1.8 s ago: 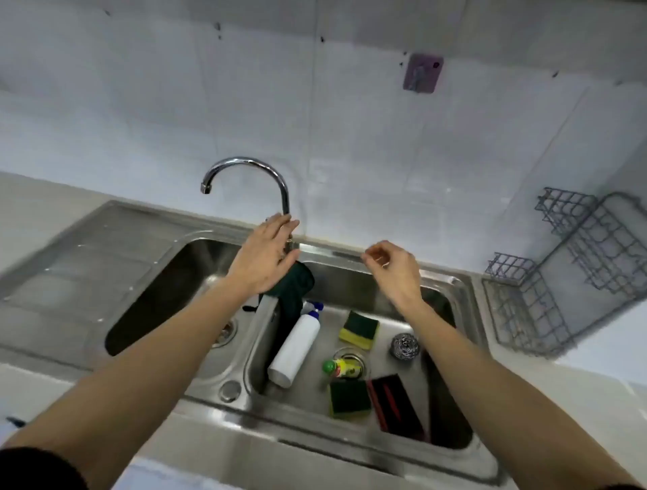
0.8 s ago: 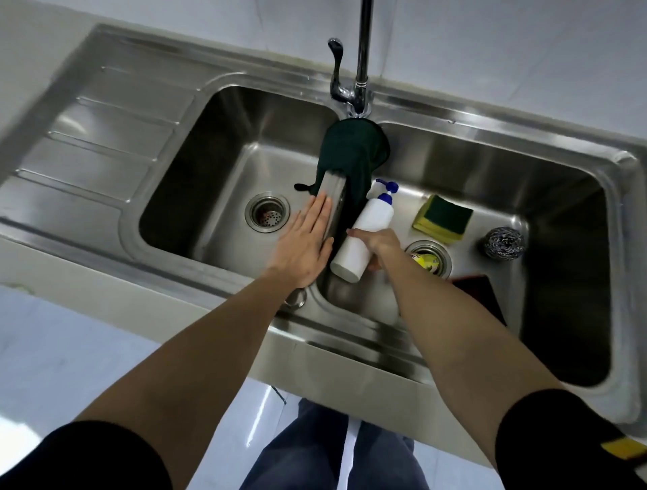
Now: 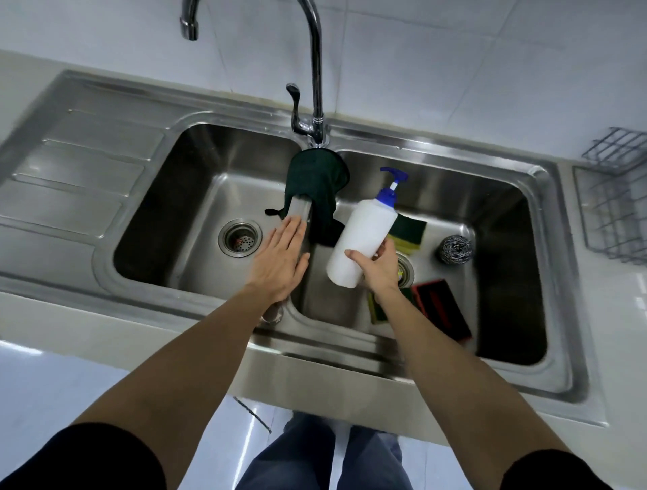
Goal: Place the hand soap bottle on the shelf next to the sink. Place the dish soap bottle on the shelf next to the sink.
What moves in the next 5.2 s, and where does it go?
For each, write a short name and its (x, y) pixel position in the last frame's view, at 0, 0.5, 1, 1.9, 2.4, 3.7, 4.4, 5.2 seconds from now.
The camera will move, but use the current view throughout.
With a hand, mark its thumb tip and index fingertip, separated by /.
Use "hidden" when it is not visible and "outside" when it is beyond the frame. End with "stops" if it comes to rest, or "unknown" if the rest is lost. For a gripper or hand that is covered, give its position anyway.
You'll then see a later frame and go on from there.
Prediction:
white soap bottle with blue pump: (364, 236) (581, 141) outside outside outside outside stops
yellow dish soap bottle with green cap: (400, 273) (400, 273) (400, 273) (400, 273) (400, 273) (400, 273) (384, 273) (385, 274)
left hand: (306, 250)/(301, 219) (462, 144)/(457, 100) outside outside outside (523, 155)/(510, 121) (311, 263)/(301, 225) (311, 261)/(301, 224)
right hand: (347, 255)/(373, 240) (527, 177)/(584, 136) outside outside outside (619, 151)/(637, 140) (395, 284)/(387, 263) (391, 287)/(389, 262)

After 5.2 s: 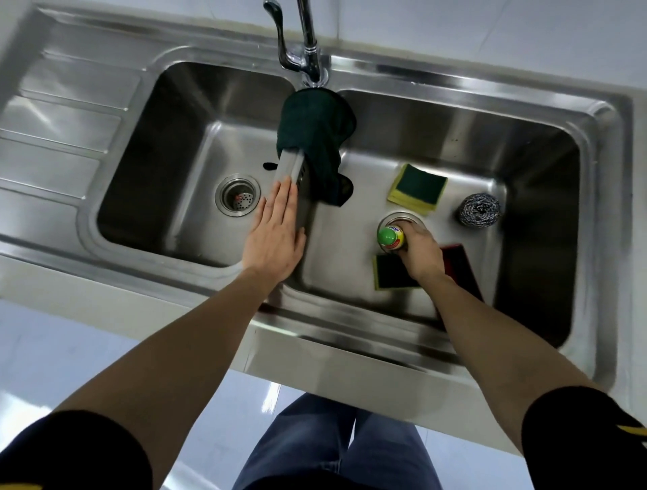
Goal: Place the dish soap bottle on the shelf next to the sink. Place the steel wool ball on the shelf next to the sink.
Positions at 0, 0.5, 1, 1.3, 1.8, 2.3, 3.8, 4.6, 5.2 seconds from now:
yellow dish soap bottle with green cap: (392, 237) (448, 211) hidden hidden outside outside outside stops
steel wool ball: (479, 210) (479, 210) (479, 210) (479, 210) (479, 210) (479, 210) (479, 210) (478, 200) (465, 202)
left hand: (300, 226)/(288, 185) (340, 201)/(333, 158) outside outside outside outside (466, 155)/(454, 109) (307, 220)/(293, 178) (306, 221)/(293, 178)
right hand: (397, 253)/(397, 225) (436, 228)/(453, 197) unknown

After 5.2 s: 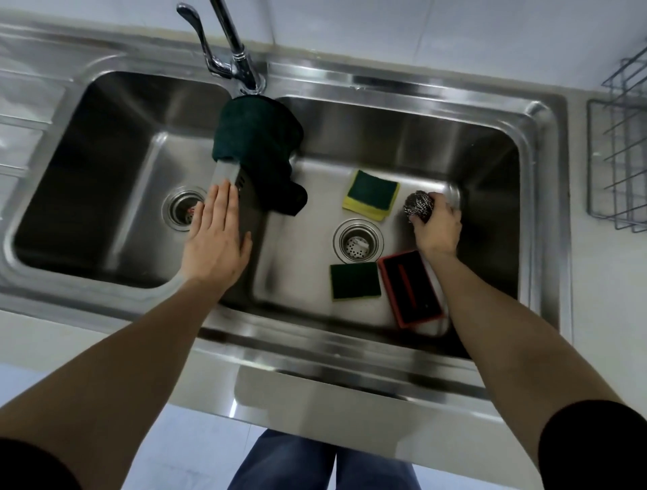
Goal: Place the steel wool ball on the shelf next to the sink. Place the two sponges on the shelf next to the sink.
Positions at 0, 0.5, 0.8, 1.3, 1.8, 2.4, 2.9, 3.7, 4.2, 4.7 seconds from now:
steel wool ball: (419, 206) (421, 208) (625, 115) outside outside outside outside outside stops
left hand: (246, 233)/(227, 189) (251, 226)/(235, 187) (391, 161)/(382, 106) outside outside outside outside (425, 143)/(415, 75) (255, 211)/(231, 167) (253, 204)/(230, 164)
right hand: (414, 218)/(430, 198) (424, 220)/(438, 204) (622, 143)/outside unknown

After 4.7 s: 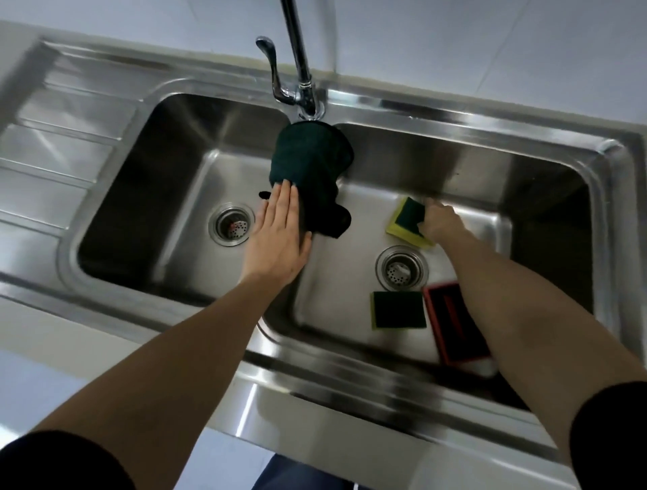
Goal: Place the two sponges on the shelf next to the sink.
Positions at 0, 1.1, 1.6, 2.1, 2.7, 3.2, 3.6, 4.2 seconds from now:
yellow and green sponge: (410, 221) (489, 200) outside outside outside outside outside outside
left hand: (308, 229)/(288, 188) (340, 220)/(327, 185) outside outside outside outside outside outside
right hand: (422, 224)/(428, 205) (493, 200)/(493, 204) outside outside outside outside outside outside

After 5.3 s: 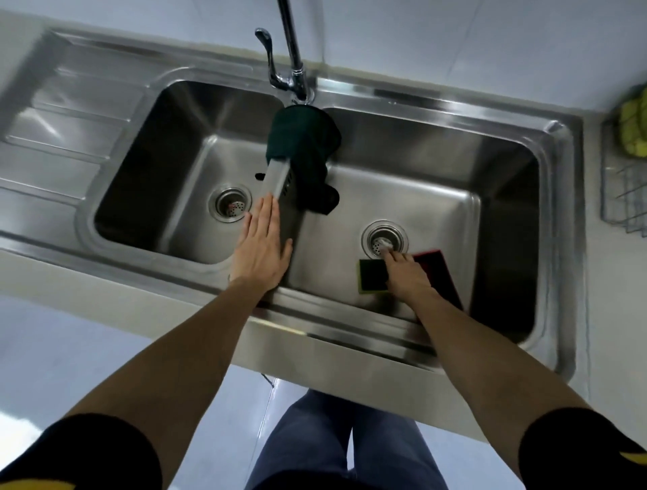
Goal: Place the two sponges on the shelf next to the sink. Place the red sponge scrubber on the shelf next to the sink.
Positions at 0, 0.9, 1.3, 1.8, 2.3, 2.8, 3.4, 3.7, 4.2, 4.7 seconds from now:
yellow and green sponge: (375, 276) (431, 223) outside outside outside outside outside stops
red and black sponge scrubber: (437, 275) (437, 275) (437, 275) (437, 275) (437, 275) (437, 275) (437, 275) (432, 286) (427, 286) (434, 244)
left hand: (288, 238)/(270, 200) (347, 216)/(331, 179) (592, 182)/(575, 137) outside outside outside (376, 202)/(368, 167) (288, 219)/(275, 183) (281, 233)/(267, 195) (295, 224)/(283, 187)
right hand: (394, 280)/(385, 247) (451, 229)/(465, 213) outside outside outside outside (489, 226)/(485, 216) (443, 279)/(443, 274) (437, 290)/(440, 281) (437, 263)/(444, 254)

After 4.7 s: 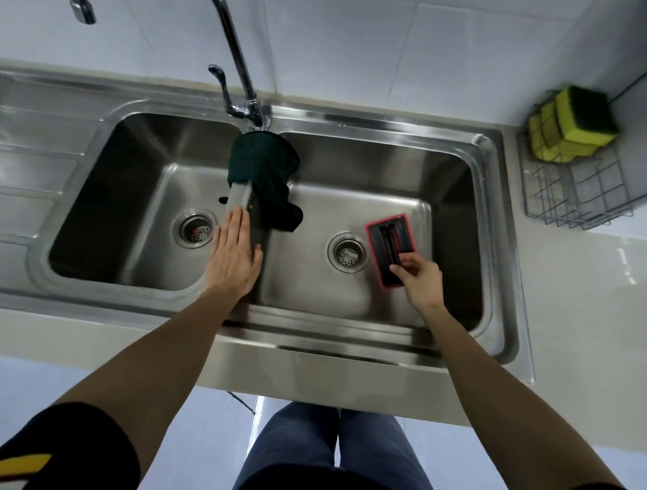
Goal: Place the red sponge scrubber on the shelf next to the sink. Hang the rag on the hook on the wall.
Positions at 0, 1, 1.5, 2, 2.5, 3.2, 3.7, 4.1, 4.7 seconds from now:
red and black sponge scrubber: (392, 250) (592, 191) (567, 185) (559, 187) (552, 186) (561, 190) stops
dark green rag: (264, 170) (264, 170) (264, 170) (264, 170) (264, 170) (264, 170) (264, 169) (261, 173) (255, 159)
left hand: (260, 243)/(246, 209) (572, 188)/(558, 160) (569, 188)/(557, 159) (569, 190)/(558, 160) (570, 190)/(558, 158) (394, 160)/(389, 141) (227, 151)/(232, 177) (229, 159)/(241, 165) (219, 102)/(233, 119)
right hand: (396, 267)/(401, 257) (625, 162)/(617, 158) (607, 163)/(608, 155) (599, 183)/(602, 171) (593, 185)/(599, 171) (470, 162)/(471, 153) (273, 173)/(290, 158) (248, 165)/(264, 139) (254, 174)/(266, 159)

